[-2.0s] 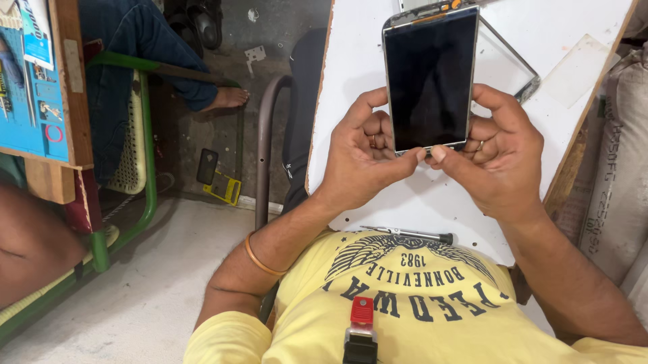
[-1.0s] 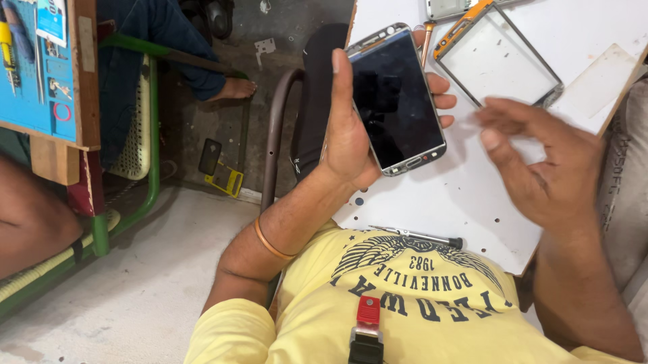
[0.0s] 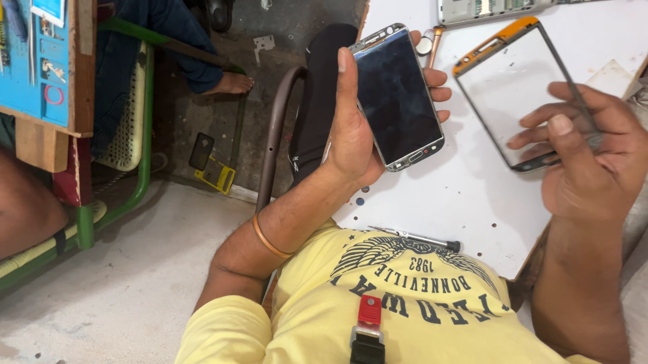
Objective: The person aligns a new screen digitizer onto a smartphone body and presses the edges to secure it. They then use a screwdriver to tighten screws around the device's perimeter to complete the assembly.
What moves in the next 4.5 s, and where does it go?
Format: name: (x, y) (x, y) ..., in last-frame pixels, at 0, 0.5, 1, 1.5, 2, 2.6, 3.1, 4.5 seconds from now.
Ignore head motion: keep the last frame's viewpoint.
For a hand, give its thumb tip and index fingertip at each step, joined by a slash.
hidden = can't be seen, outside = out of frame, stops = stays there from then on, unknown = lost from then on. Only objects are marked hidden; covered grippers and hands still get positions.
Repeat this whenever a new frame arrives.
smartphone body with black display: (395, 97) (405, 106) (399, 104) (399, 100) (399, 99) (399, 95) (412, 100) (413, 101)
Samsung digitizer glass with dark border: (524, 94) (476, 108) (451, 115) (413, 111) (569, 84) (484, 105) stops
left hand: (336, 58)/(416, 45) (418, 90)/(433, 56) (420, 103)/(426, 56) (340, 118)/(406, 41) (318, 69)/(414, 38) (323, 67)/(414, 37) (344, 71)/(445, 63) (338, 65)/(451, 67)
right hand: (551, 122)/(557, 101) (487, 134)/(491, 113) (443, 174)/(463, 120) (397, 188)/(480, 128) (580, 139)/(588, 108) (455, 166)/(462, 158) (430, 171)/(433, 168) (438, 176)/(435, 176)

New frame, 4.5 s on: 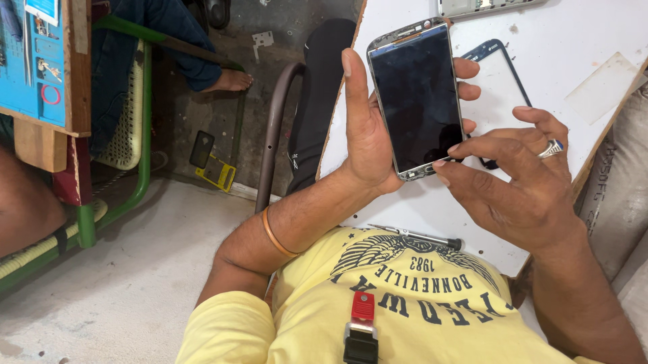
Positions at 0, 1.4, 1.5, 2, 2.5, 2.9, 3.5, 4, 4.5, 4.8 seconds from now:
smartphone body with black display: (416, 98) (396, 90) (394, 88) (393, 86) (397, 87) (449, 97) (406, 115) (404, 130) (343, 155) (346, 155)
Samsung digitizer glass with dark border: (492, 103) (494, 103) (497, 102) (517, 126) (520, 129) (509, 134) stops
small oval home button: hidden (417, 155) (416, 154) (414, 153) (417, 151) hidden hidden hidden (573, 150) hidden
left hand: (339, 61)/(454, 63) (312, 60)/(414, 36) (312, 60)/(413, 38) (313, 58)/(423, 48) (320, 58)/(424, 49) (449, 168)/(457, 62) (399, 83)/(416, 73) (396, 107)/(392, 60) (327, 65)/(356, 106) (295, 64)/(353, 109)
right hand: (441, 173)/(438, 174) (474, 152)/(531, 96) (478, 146)/(531, 93) (530, 176)/(569, 147) (513, 178)/(567, 129) (457, 178)/(441, 156) (509, 171)/(519, 158) (520, 169)/(527, 166) (567, 152)/(570, 140) (567, 147)/(568, 145)

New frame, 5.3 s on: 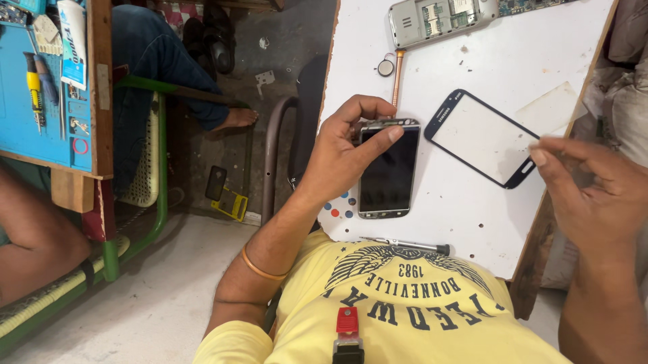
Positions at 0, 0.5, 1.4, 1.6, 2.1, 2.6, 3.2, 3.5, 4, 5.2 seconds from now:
smartphone body with black display: (388, 169) (390, 175) (395, 186) stops
Samsung digitizer glass with dark border: (485, 139) (487, 140) (437, 122) (409, 113) (410, 95) (412, 86) (406, 104) (406, 106) (408, 103) (396, 92)
small oval home button: hidden hidden hidden hidden (551, 115) (495, 125) (449, 151) (445, 153) (447, 154) (442, 143)
left hand: (399, 132)/(393, 113) (377, 128)/(379, 112) (450, 123)/(437, 63) (403, 93)/(423, 57) (371, 61)/(448, 31) (366, 76)/(439, 27) (376, 142)/(431, 43) (375, 138)/(431, 51) (374, 133)/(431, 50) (346, 93)/(400, 38)
right hand: (533, 153)/(545, 145) (490, 178)/(535, 124) (472, 193)/(483, 162) (481, 170)/(469, 154) (540, 129)/(527, 108) (510, 128)/(499, 115) (458, 157)/(463, 143) (456, 159)/(460, 147) (453, 156)/(464, 149) (459, 149)/(486, 115)

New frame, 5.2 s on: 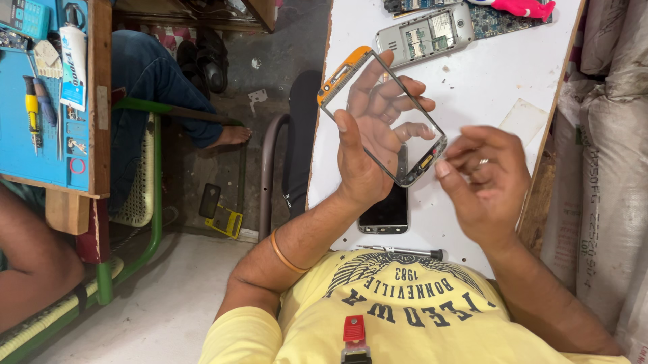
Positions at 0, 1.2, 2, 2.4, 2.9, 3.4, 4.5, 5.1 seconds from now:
Samsung digitizer glass with dark border: (382, 116) (445, 69) (454, 65) (460, 69) (442, 72) (437, 69) (449, 73) (469, 73)
small oval home button: (426, 161) (443, 142) (434, 142) (432, 144) (436, 146) (434, 141) (428, 143) (426, 142)
left hand: (336, 117)/(384, 65) (418, 149)/(418, 147) (418, 148)/(420, 145) (412, 143)/(422, 143) (416, 150)/(424, 144) (414, 148)/(422, 138) (401, 141)/(415, 149) (405, 138)/(418, 138)
right hand: (442, 165)/(465, 135) (470, 144)/(452, 139) (462, 145)/(450, 136) (458, 146)/(448, 140) (469, 141)/(451, 140) (457, 142)/(448, 143) (453, 147)/(439, 142) (446, 152)/(437, 145)

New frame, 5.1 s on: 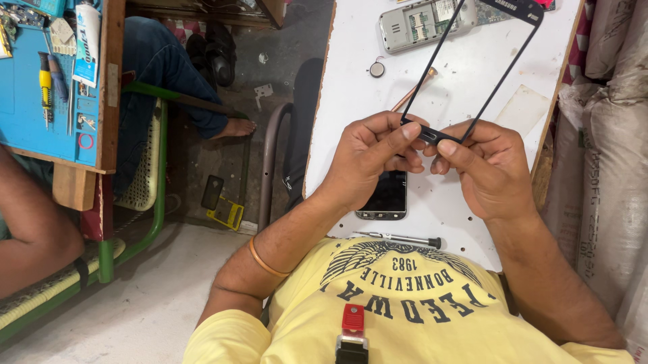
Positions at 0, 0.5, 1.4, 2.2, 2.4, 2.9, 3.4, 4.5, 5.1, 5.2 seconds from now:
Samsung digitizer glass with dark border: (472, 67) (477, 67) (463, 63) (431, 68) (433, 67) (451, 63) (475, 67) (325, 78) (356, 73) (359, 76)
small oval home button: (428, 135) (431, 134) (431, 135) (434, 135) (432, 136) (434, 133) (426, 128) (391, 175) (399, 180) (403, 172)
left hand: (408, 130)/(421, 131) (411, 135)/(420, 138) (408, 135)/(421, 135) (416, 144)/(424, 136) (415, 143)/(425, 137) (411, 137)/(422, 137) (402, 127)/(411, 107) (364, 107)/(382, 75) (308, 102)/(393, 85) (321, 103)/(397, 82)
right hand: (448, 146)/(439, 138) (448, 144)/(440, 133) (452, 140)/(443, 139) (462, 131)/(451, 136) (459, 131)/(448, 137) (457, 132)/(446, 134) (438, 139)/(439, 134) (438, 147)/(438, 137) (403, 187)/(407, 177) (412, 179)/(416, 169)

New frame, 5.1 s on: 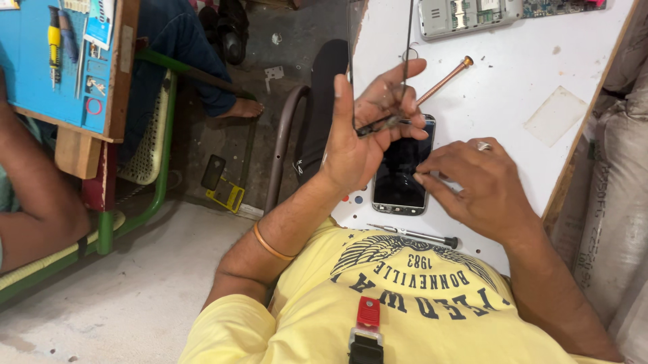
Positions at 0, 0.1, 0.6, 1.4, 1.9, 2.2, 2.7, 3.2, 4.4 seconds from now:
Samsung digitizer glass with dark border: (382, 56) (383, 60) (395, 88) (404, 97) (411, 97) (419, 102) (416, 120) (426, 117) (561, 44)
small oval home button: (416, 171) (421, 163) (432, 156) (423, 159) (425, 152) (427, 152) hidden hidden (527, 111)
left hand: (331, 83)/(417, 72) (344, 84)/(421, 69) (376, 123)/(430, 83) (402, 148)/(429, 89) (412, 155)/(428, 91) (425, 160)/(431, 90) (429, 163)/(430, 99) (434, 132)/(432, 91) (317, 139)/(276, 92)
right hand: (418, 179)/(423, 169) (428, 171)/(433, 161) (433, 166)/(444, 157) (425, 168)/(432, 153) (432, 162)/(437, 144) (430, 166)/(441, 138) (430, 173)/(430, 161) (427, 181)/(435, 154) (548, 117)/(554, 100)

